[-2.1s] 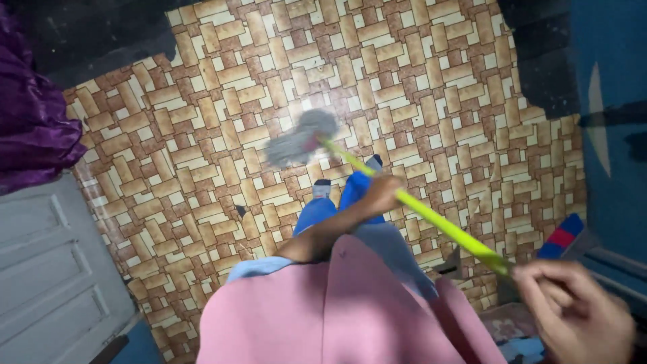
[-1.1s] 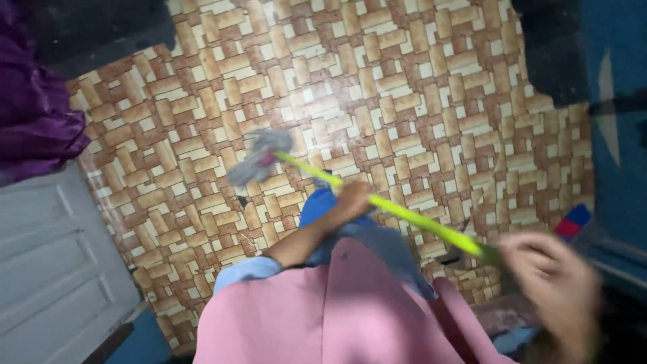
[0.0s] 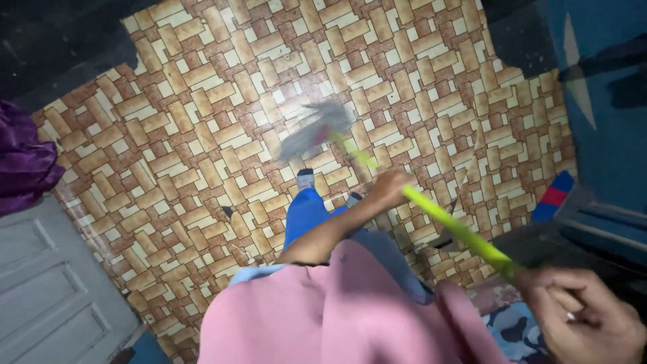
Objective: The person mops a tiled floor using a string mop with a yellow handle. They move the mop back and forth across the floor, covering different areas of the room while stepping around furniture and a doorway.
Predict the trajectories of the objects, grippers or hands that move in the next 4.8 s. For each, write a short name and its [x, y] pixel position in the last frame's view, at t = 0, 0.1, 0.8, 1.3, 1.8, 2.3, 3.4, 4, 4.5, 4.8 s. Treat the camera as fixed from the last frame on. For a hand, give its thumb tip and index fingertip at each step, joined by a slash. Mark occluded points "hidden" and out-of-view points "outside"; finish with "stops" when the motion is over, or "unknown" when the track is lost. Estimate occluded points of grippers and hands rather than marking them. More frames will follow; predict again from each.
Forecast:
string mop with yellow handle: [369, 164] [395, 152] [228, 196] [337, 97] [203, 157] [346, 151] [399, 218] [239, 272] [335, 229] [214, 260]
left hand: [411, 190]/[412, 189] [425, 182]/[433, 179] [274, 201]/[275, 195] [381, 124]/[384, 120] [256, 167]/[257, 169] [388, 175]/[393, 170] [426, 228]/[436, 221] [299, 263]/[292, 260] [381, 240]/[388, 234] [276, 245]/[271, 245]
right hand: [527, 271]/[525, 280] [514, 271]/[507, 269] [335, 213]/[331, 214] [423, 187]/[417, 183] [296, 195]/[296, 190] [465, 251]/[469, 244] [494, 348]/[504, 341] [339, 329]/[341, 314] outside/[437, 360] [300, 332]/[303, 319]

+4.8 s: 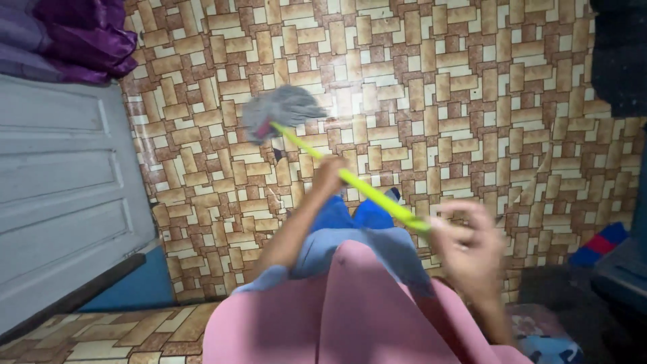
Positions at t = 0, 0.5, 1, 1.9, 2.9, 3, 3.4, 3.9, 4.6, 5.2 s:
string mop with yellow handle: [314, 154] [367, 162] [374, 181] [479, 209] [416, 239] [363, 243] [325, 242] [309, 210] [301, 147] [222, 204]
left hand: [352, 176]/[348, 174] [397, 189]/[396, 188] [399, 217]/[406, 209] [475, 239]/[481, 239] [439, 255]/[443, 252] [391, 253]/[392, 252] [366, 245]/[365, 242] [362, 216]/[360, 218] [355, 154]/[357, 151] [284, 199]/[282, 193]
right hand: [435, 219]/[442, 208] [512, 262]/[526, 245] [559, 314]/[543, 323] [625, 360]/[644, 359] outside/[624, 357] [530, 334]/[538, 326] [467, 324]/[475, 317] [415, 330]/[436, 328] [365, 257]/[373, 247] [296, 192]/[290, 176]

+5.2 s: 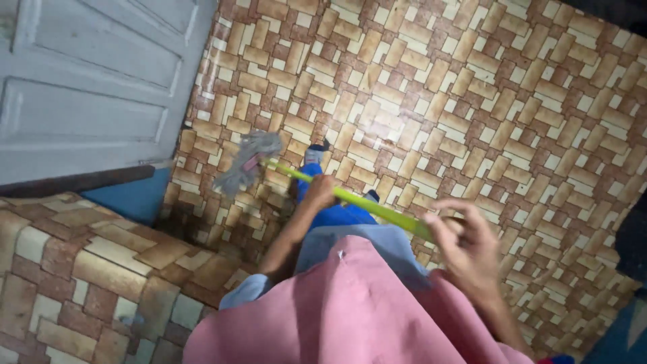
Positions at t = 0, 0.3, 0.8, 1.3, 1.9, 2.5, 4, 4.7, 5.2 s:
string mop with yellow handle: [304, 178] [331, 75] [205, 134] [241, 21] [228, 101] [398, 104] [355, 57] outside outside
left hand: [338, 196]/[339, 190] [367, 119]/[367, 116] [264, 158]/[262, 155] [292, 72]/[290, 69] [275, 144]/[283, 136] [411, 160]/[414, 162] [358, 122]/[359, 117] [382, 62]/[385, 55] [380, 47]/[380, 44]
right hand: [431, 222]/[435, 206] [403, 165]/[411, 153] [267, 103]/[262, 84] [268, 74]/[261, 61] [318, 114]/[319, 97] [484, 209]/[504, 211] [457, 148]/[457, 142] outside [455, 13]/[458, 1]

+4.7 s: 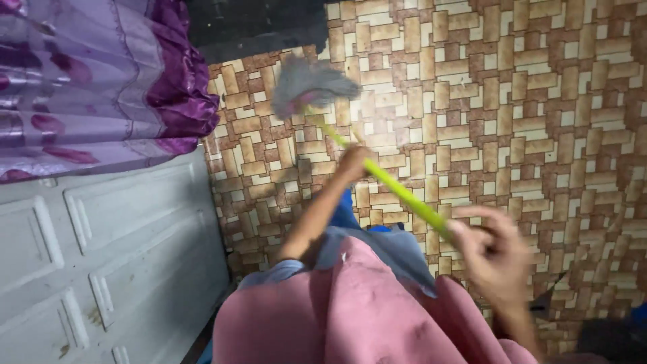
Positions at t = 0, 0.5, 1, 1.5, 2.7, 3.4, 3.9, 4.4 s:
string mop with yellow handle: [341, 142] [337, 127] [407, 149] [342, 183] [471, 141] [374, 107] [555, 29] [407, 0]
left hand: [373, 174]/[372, 168] [363, 156]/[363, 155] [420, 185]/[425, 182] [367, 212]/[365, 208] [462, 182]/[464, 185] [376, 154]/[380, 144] [517, 98]/[526, 101] [400, 79]/[404, 84]
right hand: [452, 227]/[458, 214] [437, 220]/[435, 210] [600, 255]/[613, 247] [506, 239]/[514, 228] [548, 281]/[554, 271] [513, 175]/[509, 167] [613, 110]/[621, 102] [560, 34]/[560, 28]

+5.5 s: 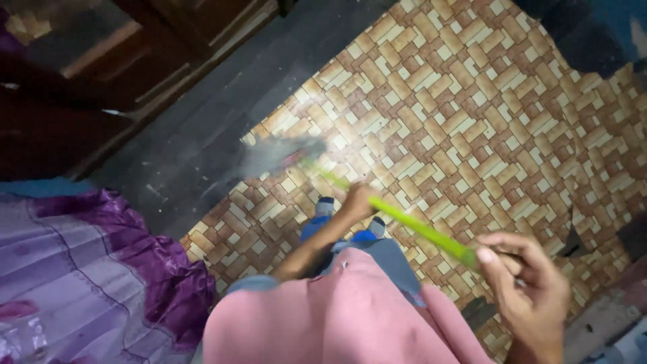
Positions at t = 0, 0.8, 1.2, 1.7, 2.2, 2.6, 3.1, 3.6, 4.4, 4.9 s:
string mop with yellow handle: [344, 185] [322, 205] [415, 159] [350, 203] [388, 111] [318, 171] [408, 120] [370, 192] [399, 104] [370, 163]
left hand: [376, 202]/[377, 204] [346, 226]/[352, 225] [416, 182]/[410, 186] [372, 217]/[364, 221] [406, 137]/[402, 138] [355, 178]/[349, 191] [425, 147]/[424, 146] [403, 197]/[391, 215] [409, 136]/[405, 126] [397, 175]/[390, 187]
right hand: [474, 258]/[477, 242] [441, 268]/[436, 258] [433, 267]/[435, 256] [432, 289]/[438, 272] [399, 208]/[394, 198] [424, 225]/[420, 215] [410, 218]/[406, 208] [463, 277]/[462, 264] [401, 162]/[395, 152] [420, 267]/[422, 277]

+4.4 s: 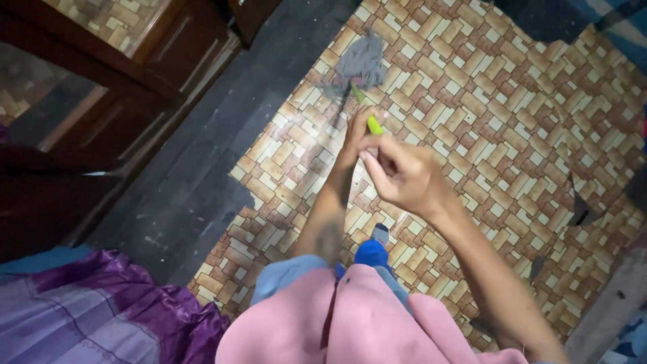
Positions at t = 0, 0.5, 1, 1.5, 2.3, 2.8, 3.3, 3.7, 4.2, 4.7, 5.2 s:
string mop with yellow handle: [361, 101] [343, 165] [373, 141] [464, 142] [490, 168] [535, 77] [525, 72] [528, 16] [465, 71] [483, 3] [417, 137]
left hand: [383, 131]/[378, 122] [379, 171]/[376, 185] [397, 172]/[407, 163] [473, 163]/[466, 176] [486, 186]/[488, 196] [528, 117]/[528, 109] [521, 121]/[525, 124] [520, 52]/[511, 59] [454, 116]/[458, 121] [466, 52]/[468, 49] [435, 152]/[431, 147]
right hand: [365, 157]/[356, 149] [397, 260]/[402, 271] [448, 236]/[454, 250] [562, 254]/[581, 268] outside [614, 156]/[619, 175] outside [565, 96]/[570, 107] outside [527, 82]/[551, 92] [581, 130]/[597, 143]

